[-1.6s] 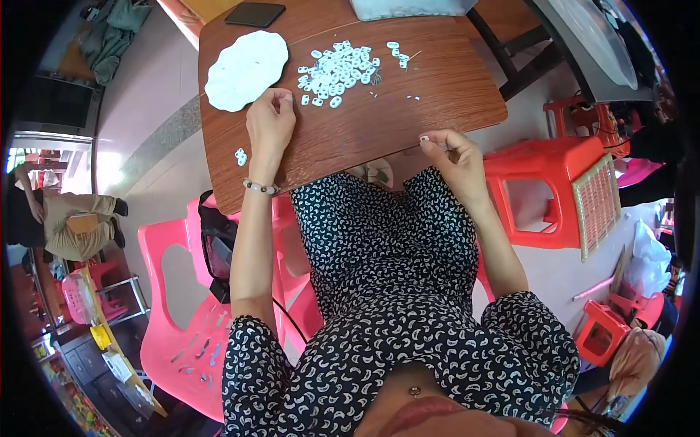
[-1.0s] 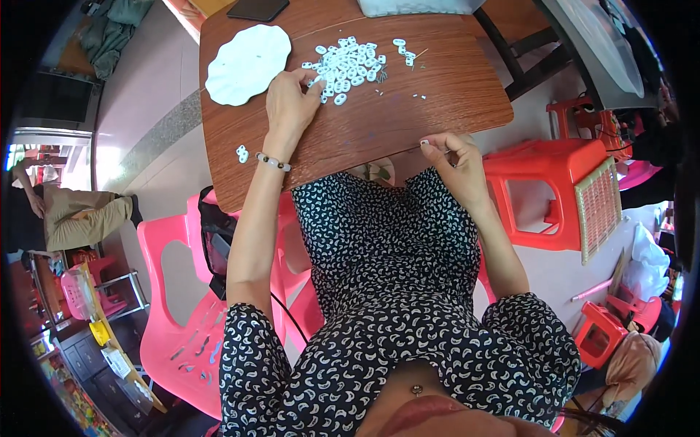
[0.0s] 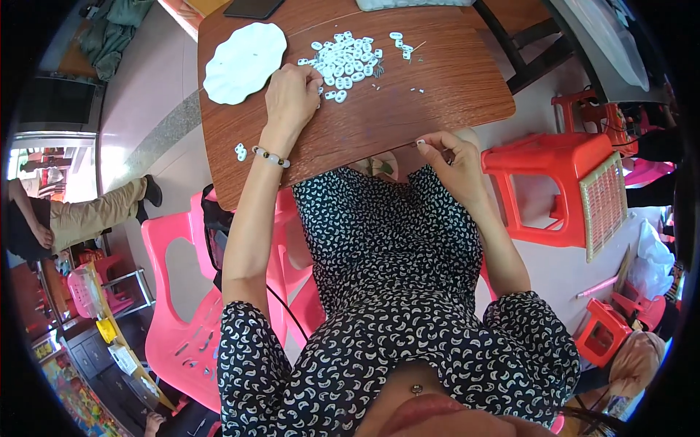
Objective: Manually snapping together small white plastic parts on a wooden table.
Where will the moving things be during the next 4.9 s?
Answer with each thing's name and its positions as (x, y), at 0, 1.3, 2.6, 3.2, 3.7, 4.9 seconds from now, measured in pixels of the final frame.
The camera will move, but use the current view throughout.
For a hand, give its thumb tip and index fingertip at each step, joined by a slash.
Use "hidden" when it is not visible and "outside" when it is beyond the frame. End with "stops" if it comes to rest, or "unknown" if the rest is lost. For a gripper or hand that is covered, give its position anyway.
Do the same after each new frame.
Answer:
small white plastic base piece: (421, 142) hidden (412, 154) stops
left hand: (316, 81)/(313, 79) (354, 123)/(354, 116) (398, 155)/(401, 157) (402, 157)/(407, 161) stops
right hand: (423, 146)/(422, 144) (365, 129)/(364, 127) (417, 151)/(416, 156) stops

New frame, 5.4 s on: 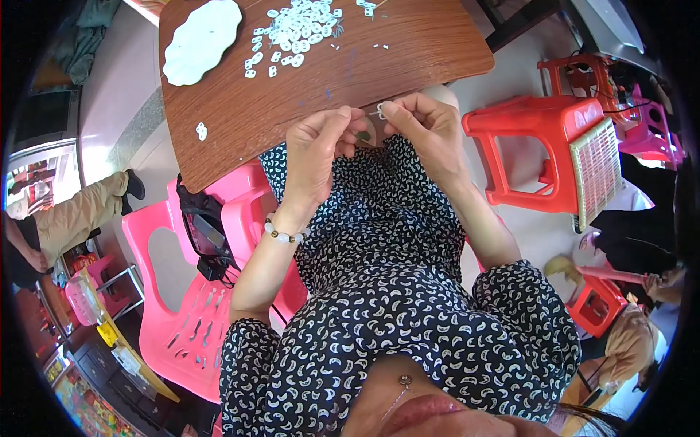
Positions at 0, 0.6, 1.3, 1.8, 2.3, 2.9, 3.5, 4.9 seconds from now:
small white plastic base piece: (382, 111) (402, 104) (399, 103) (397, 103) (386, 103) (392, 109) (387, 116) (381, 125)
white oval plastic cover: (297, 60) (293, 59) (305, 76) (329, 91) (350, 96) (357, 112) (367, 116) (372, 138)
thin metal pin: (371, 114) (392, 105) (390, 105) (389, 104) (376, 104) (385, 110) (380, 117) hidden
left hand: (343, 109)/(359, 114) (301, 63)/(292, 60) (306, 75)/(308, 70) (322, 94)/(332, 88) (342, 97)/(347, 91) (344, 111)/(358, 103) (354, 119)/(364, 112) (361, 130)/(375, 131)
right hand: (389, 106)/(388, 114) (409, 98)/(406, 106) (407, 99)/(402, 107) (406, 99)/(401, 106) (394, 99)/(386, 106) (401, 107)/(394, 111) (395, 112)/(392, 117) (391, 120)/(386, 123)

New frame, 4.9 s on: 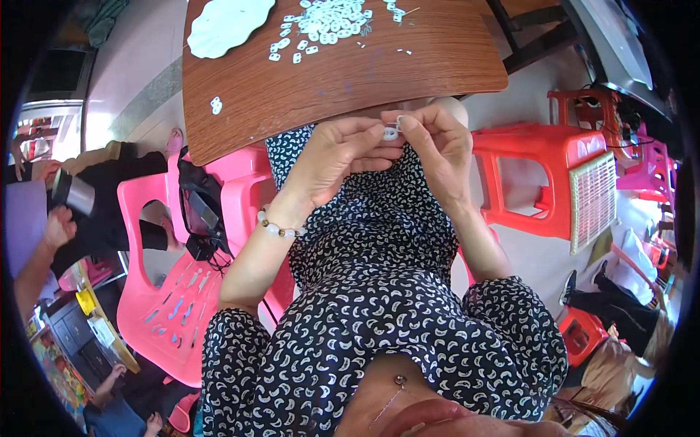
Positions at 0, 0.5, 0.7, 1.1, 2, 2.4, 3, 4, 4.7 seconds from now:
small white plastic base piece: (399, 123) (403, 121) (400, 123) (404, 121) (402, 119) (402, 119) (396, 122) (402, 144) (403, 145)
white oval plastic cover: (389, 133) (380, 118) (386, 122) (375, 113) (384, 113) (385, 112) (391, 119) (401, 142) (401, 143)
left hand: (379, 125)/(391, 129) (372, 116)/(382, 112) (379, 120)/(388, 119) (368, 116)/(378, 117) (374, 117)/(386, 117) (374, 116)/(388, 117) (378, 125)/(391, 124) (385, 140)/(399, 145) (386, 145)/(397, 139)
right hand: (410, 120)/(404, 123) (415, 120)/(410, 122) (411, 121)/(406, 123) (414, 119)/(409, 123) (411, 118)/(406, 124) (411, 118)/(407, 122) (404, 124)/(401, 127) (405, 150)/(378, 130) (401, 152)/(375, 135)

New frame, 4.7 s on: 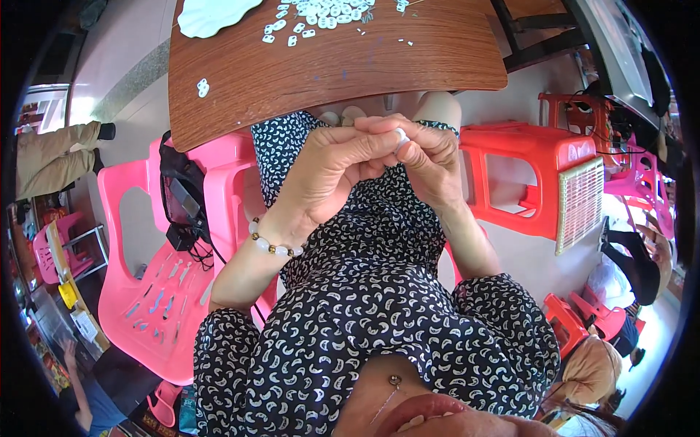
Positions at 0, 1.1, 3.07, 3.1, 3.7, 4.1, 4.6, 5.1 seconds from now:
small white plastic base piece: (401, 138) (398, 116) hidden hidden hidden hidden hidden hidden
white oval plastic cover: (400, 135) (397, 114) hidden hidden hidden hidden hidden hidden
small white plastic base piece: hidden hidden hidden hidden hidden hidden (384, 66) (397, 84)
left hand: (384, 137)/(395, 132) (380, 111)/(393, 122) (328, 75)/(325, 86) (329, 76)/(326, 86) (331, 80)/(329, 90) (324, 72)/(328, 82) (260, 52)/(258, 46) (298, 38)/(295, 36)
right hand: (400, 145)/(372, 126) (419, 113)/(374, 98) (327, 19)/(321, 15) (322, 18)/(315, 14) (294, 9)/(286, 5) (304, 5)/outside (381, 72)/(379, 64) (403, 88)/(399, 82)

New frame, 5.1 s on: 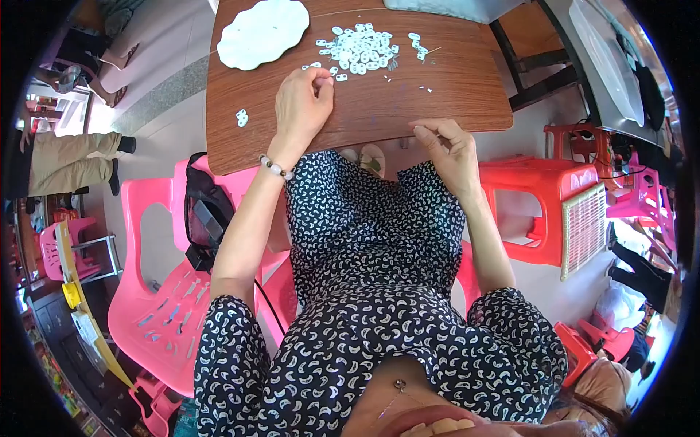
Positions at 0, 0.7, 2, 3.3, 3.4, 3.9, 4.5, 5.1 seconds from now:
small white plastic base piece: (415, 127) (420, 127) (423, 126) hidden hidden hidden (412, 150) (411, 155)
left hand: (330, 81)/(326, 78) (367, 74)/(362, 67) (394, 58)/(389, 54) (402, 132)/(402, 150) (399, 136)/(400, 156) (397, 147)/(402, 151) (401, 150)/(401, 152) (404, 155)/(405, 160)
right hand: (420, 130)/(417, 125) (420, 133)/(420, 126) (427, 132)/(426, 124) (409, 145)/(407, 134) (406, 149)/(404, 138) (413, 152)/(411, 142) (420, 148)/(415, 151) (416, 155)/(416, 160)

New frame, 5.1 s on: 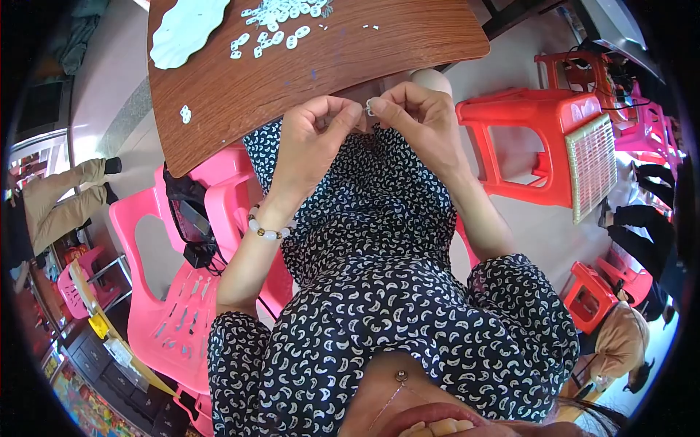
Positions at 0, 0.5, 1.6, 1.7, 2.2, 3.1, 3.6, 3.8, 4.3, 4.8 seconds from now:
small white plastic base piece: (370, 107) (372, 108) (373, 108) (373, 109) (370, 113) (369, 114) (371, 111) (369, 111) (368, 113) (384, 105)
left hand: (358, 110)/(363, 115) (361, 110)/(365, 112) (361, 112)/(364, 115) (362, 112)/(364, 115) (365, 114)/(365, 114) (355, 115)/(361, 120) (349, 108)/(361, 116) (355, 112)/(361, 117) (353, 116)/(361, 118) (279, 81)/(278, 72)
right hand: (375, 106)/(378, 111) (378, 105)/(381, 112) (378, 106)/(382, 112) (377, 106)/(381, 113) (375, 109)/(379, 117) (373, 112)/(377, 118) (376, 108)/(377, 116) (375, 109)/(377, 116) (374, 110)/(376, 116) (389, 102)/(389, 112)

